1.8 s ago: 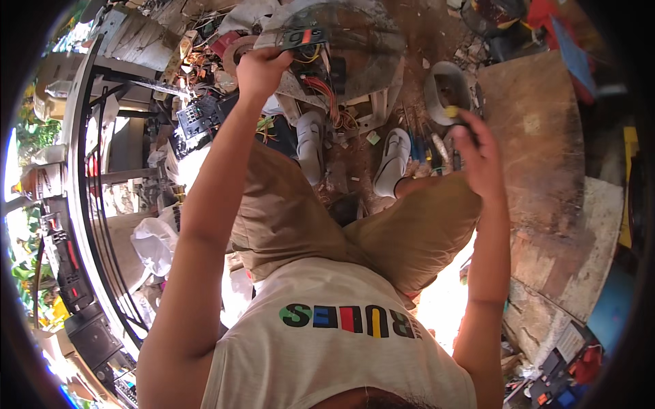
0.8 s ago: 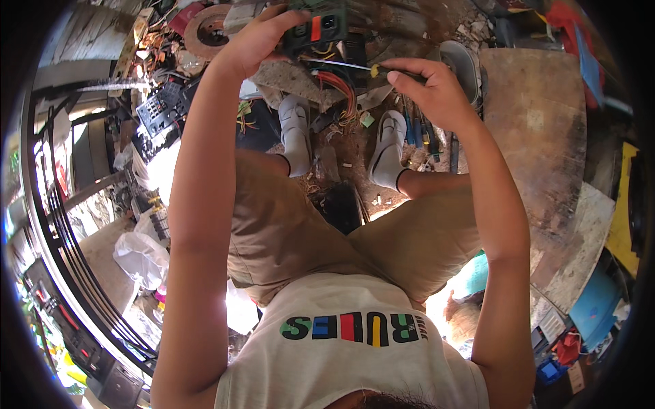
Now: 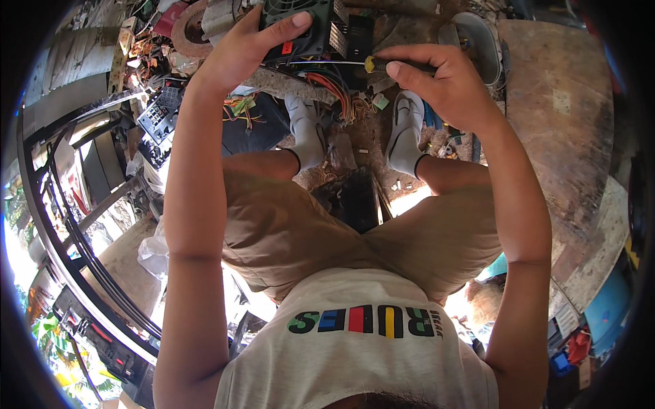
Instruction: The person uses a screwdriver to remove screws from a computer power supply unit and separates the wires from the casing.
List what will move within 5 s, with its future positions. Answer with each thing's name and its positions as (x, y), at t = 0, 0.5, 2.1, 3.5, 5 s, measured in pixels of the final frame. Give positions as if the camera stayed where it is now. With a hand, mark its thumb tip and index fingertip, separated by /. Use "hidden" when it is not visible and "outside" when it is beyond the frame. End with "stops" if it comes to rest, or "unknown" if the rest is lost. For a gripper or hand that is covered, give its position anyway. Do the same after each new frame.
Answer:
black computer power supply with wires: (310, 33) (309, 34) (316, 42) (312, 46) (384, 35)
yellow and black screwdriver: (374, 64) (372, 66) (364, 69) (363, 73) (458, 95)
left hand: (298, 19)/outside (309, 12)/(303, 7) outside/(293, 38) outside/(304, 25) (389, 95)/(380, 26)
right hand: (388, 70)/(378, 60) (387, 72)/(379, 61) (380, 80)/(370, 61) (388, 69)/(366, 38) (462, 104)/(457, 87)

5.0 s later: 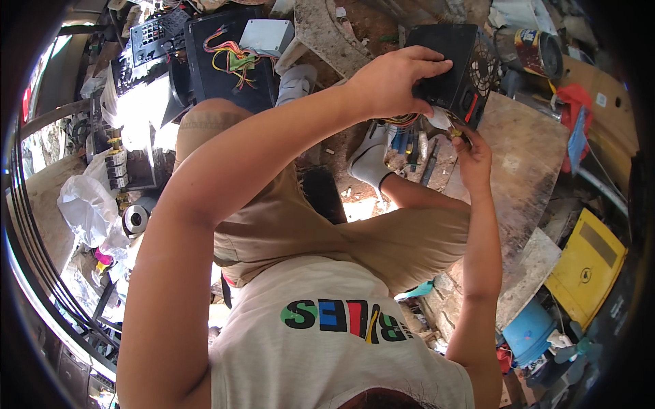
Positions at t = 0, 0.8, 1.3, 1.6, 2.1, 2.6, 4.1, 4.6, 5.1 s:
black computer power supply with wires: (450, 72) (394, 36) (366, 25) (355, 17) (351, 15) (373, 40) (398, 62) (400, 59) (399, 56)
yellow and black screwdriver: (456, 131) (485, 158) (387, 174) (395, 167) (385, 170) hidden hidden hidden hidden
yellow and black screwdriver: hidden hidden (380, 167) (380, 167) (380, 167) hidden (457, 124) (435, 106) (434, 104)
left hand: (426, 110)/(453, 66) (374, 50)/(359, 27) (339, 22)/(326, 11) (337, 22)/(318, 4) (328, 20)/(316, 1) (335, 42)/(344, 28) (436, 57)/outside (434, 57)/outside (426, 52)/outside
right hand: (452, 138)/(454, 125) (472, 160)/(477, 152) (377, 178)/(382, 176) (394, 162)/(402, 159) (395, 167)/(394, 167) (357, 172)/(363, 167) (474, 130)/(473, 121) (450, 112)/(449, 105) (455, 106)/(448, 103)

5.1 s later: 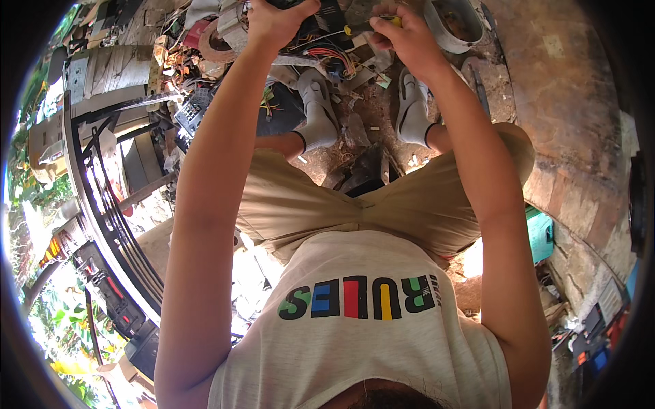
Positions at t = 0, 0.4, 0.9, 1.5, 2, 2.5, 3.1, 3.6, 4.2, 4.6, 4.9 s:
right hand: (372, 15)/(372, 18) (370, 10)/(373, 20) (370, 10)/(373, 10) (372, 8)/(372, 4) (369, 10)/(371, 14) (372, 11)/(368, 5) (369, 17)/(368, 12) (376, 15)/(371, 1) (379, 11)/(373, 1) (382, 9)/outside (381, 11)/(372, 5)

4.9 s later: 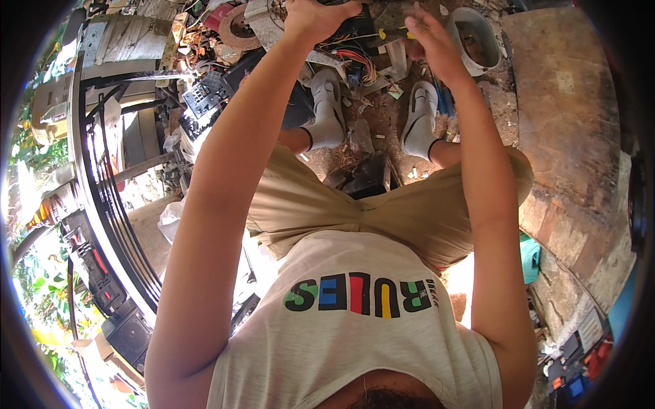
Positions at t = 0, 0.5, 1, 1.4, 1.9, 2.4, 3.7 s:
yellow and black screwdriver: (388, 34) (390, 33) (413, 64) (376, 66) (360, 38) (388, 63) (389, 36)
right hand: (412, 25)/(404, 18) (407, 26)/(401, 17) (427, 55)/(419, 53) (358, 56)/(357, 54) (335, 37)/(335, 42) (373, 71)/(365, 62) (410, 29)/(412, 29)

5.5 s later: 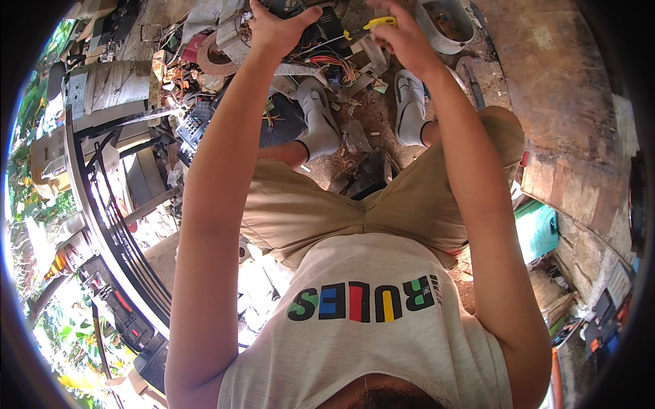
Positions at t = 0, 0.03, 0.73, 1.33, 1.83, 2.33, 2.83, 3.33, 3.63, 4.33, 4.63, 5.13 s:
black computer power supply with wires: hidden hidden (311, 30) (308, 29) (317, 29) (295, 33) (298, 38) (293, 34) (291, 36) (293, 35) stops
yellow and black screwdriver: (353, 33) (353, 33) (359, 69) (323, 47) (370, 31) (401, 16) (368, 32) (363, 33) (361, 37) (362, 40) (355, 32) (349, 40)
right hand: (371, 23)/(368, 11) (372, 24)/(369, 11) (370, 76)/(371, 62) (306, 42)/(310, 51) (355, 41)/(360, 33) (410, 25)/(408, 21) (375, 28)/(374, 27) (371, 30)/(370, 28) (369, 30)/(375, 33) (368, 36)/(378, 42) (358, 23)/(365, 26) (361, 39)/(358, 37)

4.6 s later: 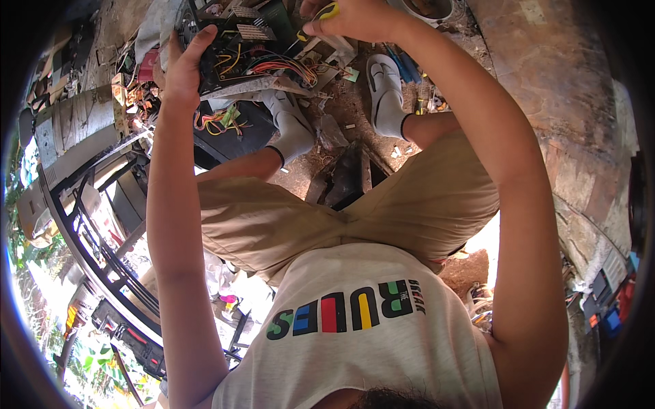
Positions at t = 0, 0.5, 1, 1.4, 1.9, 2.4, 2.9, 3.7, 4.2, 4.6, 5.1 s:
yellow and black screwdriver: (305, 33) (297, 47) (298, 32) (302, 32) (301, 34) (308, 30) (305, 30) (304, 34) (306, 31) (334, 23) (369, 14)
left hand: (211, 30)/(197, 23) (211, 32)/(188, 28) (212, 26)/(199, 8) (209, 26)/(194, 14) (204, 27)/(192, 21) (208, 24)/(195, 6) (209, 23)/(198, 4) (210, 23)/(195, 4) (210, 22)/(199, 7) (204, 53)/(211, 42) (301, 81)/(290, 78)
right hand: (306, 22)/(316, 23) (311, 44)/(308, 41) (311, 32)/(308, 31) outside (304, 9)/(310, 8) (318, 9)/(320, 2) (312, 18)/(311, 3) (317, 24)/(313, 8) (310, 15)/(316, 3) (341, 11)/(344, 6) (371, 1)/(374, 4)

